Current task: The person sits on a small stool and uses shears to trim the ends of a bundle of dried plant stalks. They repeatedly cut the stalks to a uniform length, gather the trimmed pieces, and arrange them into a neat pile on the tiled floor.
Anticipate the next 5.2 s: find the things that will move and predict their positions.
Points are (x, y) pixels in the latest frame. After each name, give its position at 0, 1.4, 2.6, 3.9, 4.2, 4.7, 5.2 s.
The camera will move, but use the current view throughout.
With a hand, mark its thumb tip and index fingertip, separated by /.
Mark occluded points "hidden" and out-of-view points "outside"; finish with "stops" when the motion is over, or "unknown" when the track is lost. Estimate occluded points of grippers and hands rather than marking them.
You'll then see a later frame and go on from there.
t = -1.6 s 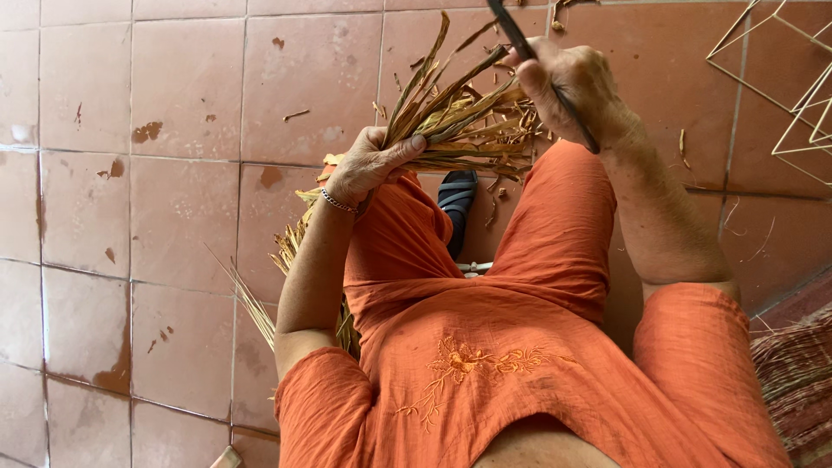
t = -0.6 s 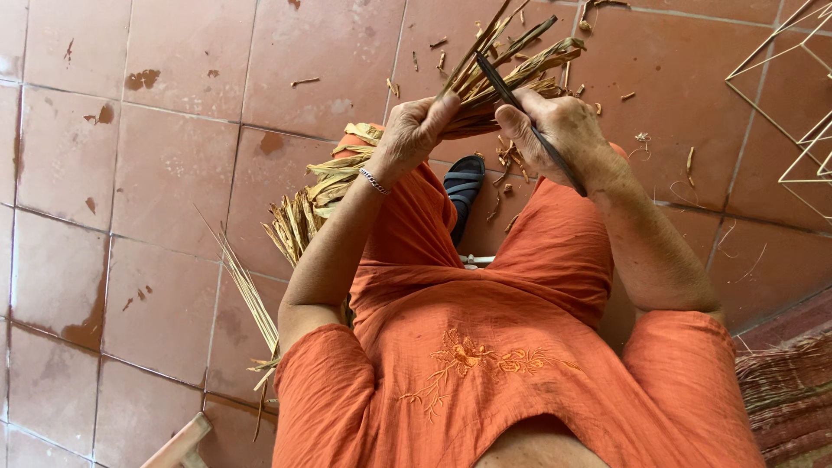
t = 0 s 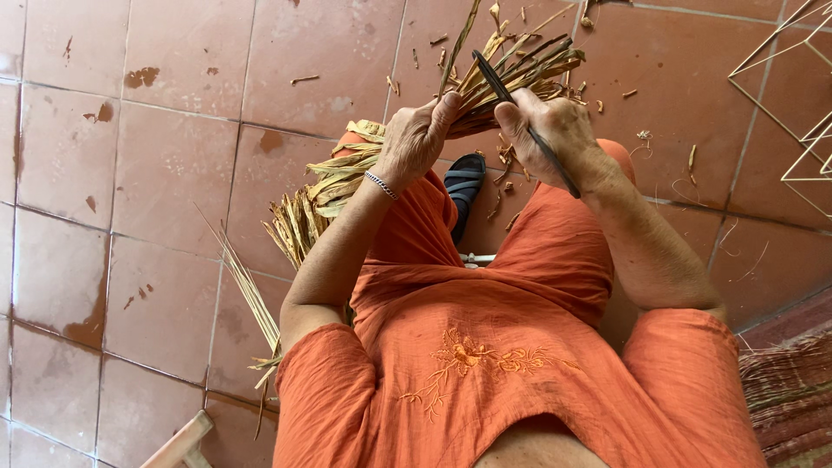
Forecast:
black metal shears: (520, 114) (573, 66) (522, 125) (512, 112) (528, 108) (547, 96) (540, 90)
small bundle of dried stalks: (462, 104) (467, 107) (378, 65) (382, 67) (382, 69) (393, 67) (396, 68)
left hand: (451, 96)/(451, 112) (463, 115)/(456, 97) (386, 69)/(388, 100) (383, 70)/(417, 77) (384, 67)/(419, 76) (393, 75)/(413, 98) (400, 79)/(404, 110)
right hand: (502, 111)/(515, 123) (604, 63)/(548, 78) (530, 123)/(498, 111) (529, 96)/(485, 114) (508, 109)/(518, 66) (516, 95)/(545, 53) (535, 89)/(528, 93)

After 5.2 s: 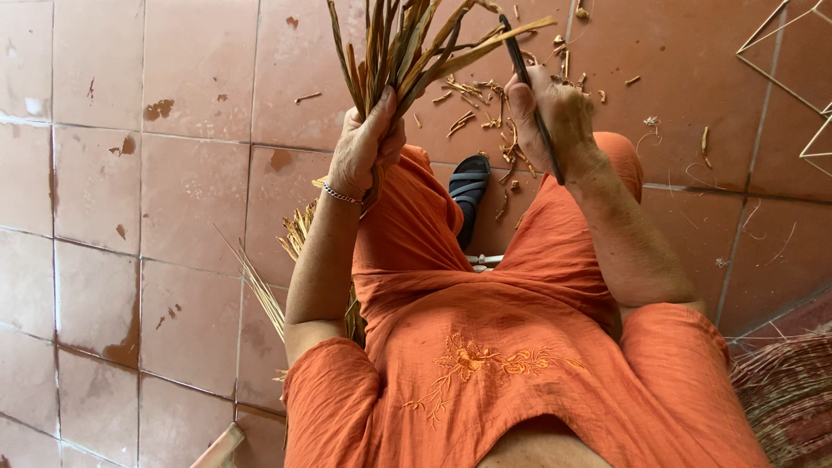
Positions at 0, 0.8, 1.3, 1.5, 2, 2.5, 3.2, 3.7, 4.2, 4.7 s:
black metal shears: (528, 88) (544, 78) (553, 80) (635, 43) (510, 110) (500, 115) (512, 111) (562, 88) (515, 97) (507, 108)
small bundle of dried stalks: (383, 81) (403, 96) (415, 96) (390, 98) (402, 98) (402, 95) (388, 98) (394, 101) (401, 101) (404, 102)
left hand: (388, 91)/(395, 120) (402, 101)/(399, 137) (415, 113)/(412, 137) (402, 111)/(402, 126) (425, 118)/(425, 108) (415, 108)/(421, 115) (410, 117)/(405, 119) (417, 121)/(418, 114) (427, 123)/(426, 114) (406, 102)/(412, 128)
right hand: (520, 88)/(517, 92) (545, 84)/(527, 83) (608, 57)/(542, 80) (676, 35)/(611, 31) (489, 130)/(502, 85) (479, 122)/(500, 102) (483, 123)/(513, 83) (531, 86)/(555, 42) (484, 127)/(511, 65) (482, 124)/(498, 90)

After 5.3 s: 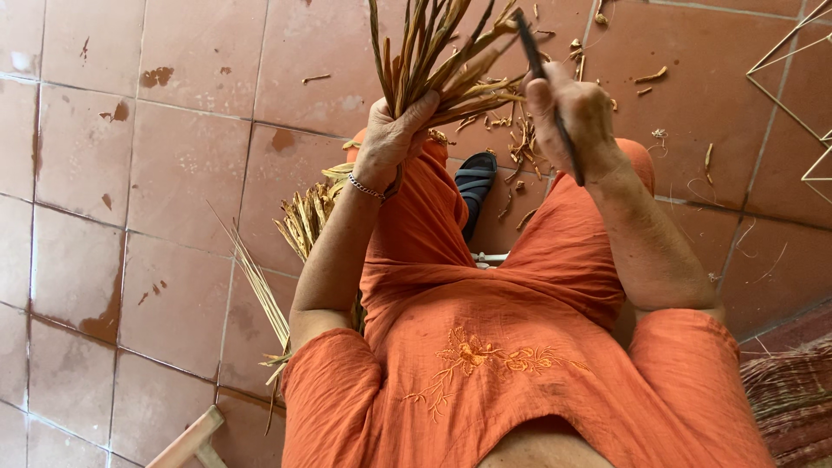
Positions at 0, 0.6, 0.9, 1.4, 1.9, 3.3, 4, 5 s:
black metal shears: (543, 85) (551, 94) (551, 86) (572, 84) (559, 75) (630, 60) (523, 138) (527, 123)
small bundle of dried stalks: (419, 88) (430, 96) (430, 94) (447, 108) (443, 105) (401, 96) (384, 87) (400, 87)
left hand: (430, 97)/(432, 110) (439, 110)/(445, 117) (440, 110)/(444, 120) (455, 129)/(461, 131) (453, 128)/(457, 137) (409, 100)/(403, 126) (386, 82)/(392, 109) (408, 90)/(409, 113)
right hand: (535, 91)/(530, 91) (528, 96)/(534, 86) (547, 88)/(542, 97) (548, 95)/(551, 42) (563, 82)/(541, 88) (665, 52)/(599, 46) (514, 139)/(504, 121) (514, 126)/(508, 98)

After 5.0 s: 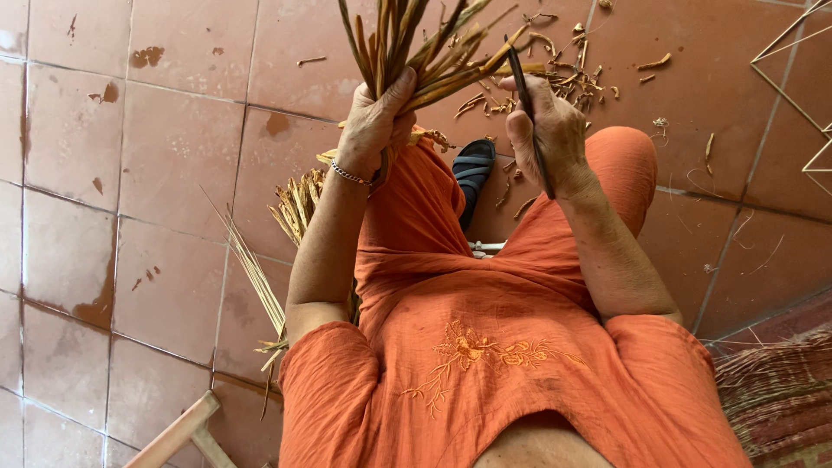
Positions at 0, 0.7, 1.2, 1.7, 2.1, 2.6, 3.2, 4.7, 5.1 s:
black metal shears: (528, 110) (572, 83) (560, 90) (550, 92) (527, 99) (536, 139) (455, 93) (482, 113) (482, 113)
small bundle of dried stalks: (397, 72) (331, 79) (245, 228) (193, 318) (323, 303) (330, 297) hidden hidden hidden
large bundle of dried stalks: (299, 208) (299, 208) (299, 208) (299, 208) (299, 208) (299, 208) (299, 208) (183, 160) (183, 130)
left hand: (405, 74)/(405, 98) (334, 62)/(338, 82) unknown
right hand: (515, 113)/(508, 83) (594, 73)/(547, 90) (573, 68)/(549, 90) (551, 60)/(535, 87) (519, 65)/(515, 91) (489, 84)/(490, 94) (448, 85)/(449, 89) (369, 188)/(383, 185) (347, 186)/(371, 174)

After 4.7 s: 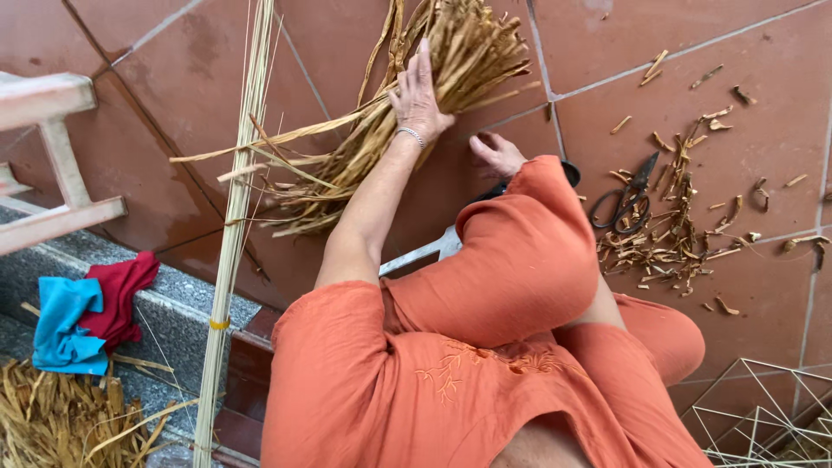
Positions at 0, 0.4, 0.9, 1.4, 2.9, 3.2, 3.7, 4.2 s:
large bundle of dried stalks: (397, 117) (416, 108) (457, 142) (574, 138) hidden hidden hidden hidden
left hand: (453, 125)/(420, 44) (403, 31)/(371, 21) (477, 141)/(487, 124) (567, 231)/(608, 130) unknown
right hand: (474, 139)/(483, 131) (463, 119)/(488, 109) (476, 150)/(488, 120) (560, 220)/(592, 139) unknown

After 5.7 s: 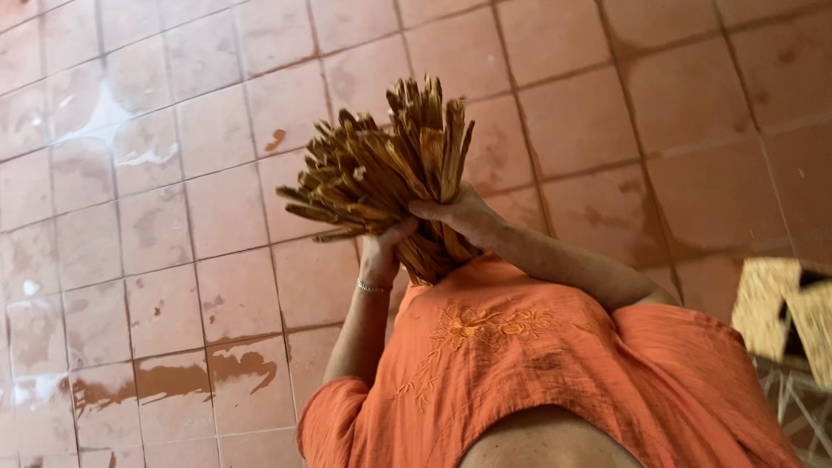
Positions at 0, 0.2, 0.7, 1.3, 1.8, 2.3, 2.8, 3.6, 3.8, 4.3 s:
large bundle of dried stalks: (403, 189) (371, 112) outside outside outside outside outside outside outside outside
left hand: (408, 225)/(404, 197) (388, 151)/(381, 129) outside outside outside outside outside outside outside outside
right hand: (411, 211)/(409, 188) (383, 128)/(379, 116) outside outside outside outside outside outside outside outside

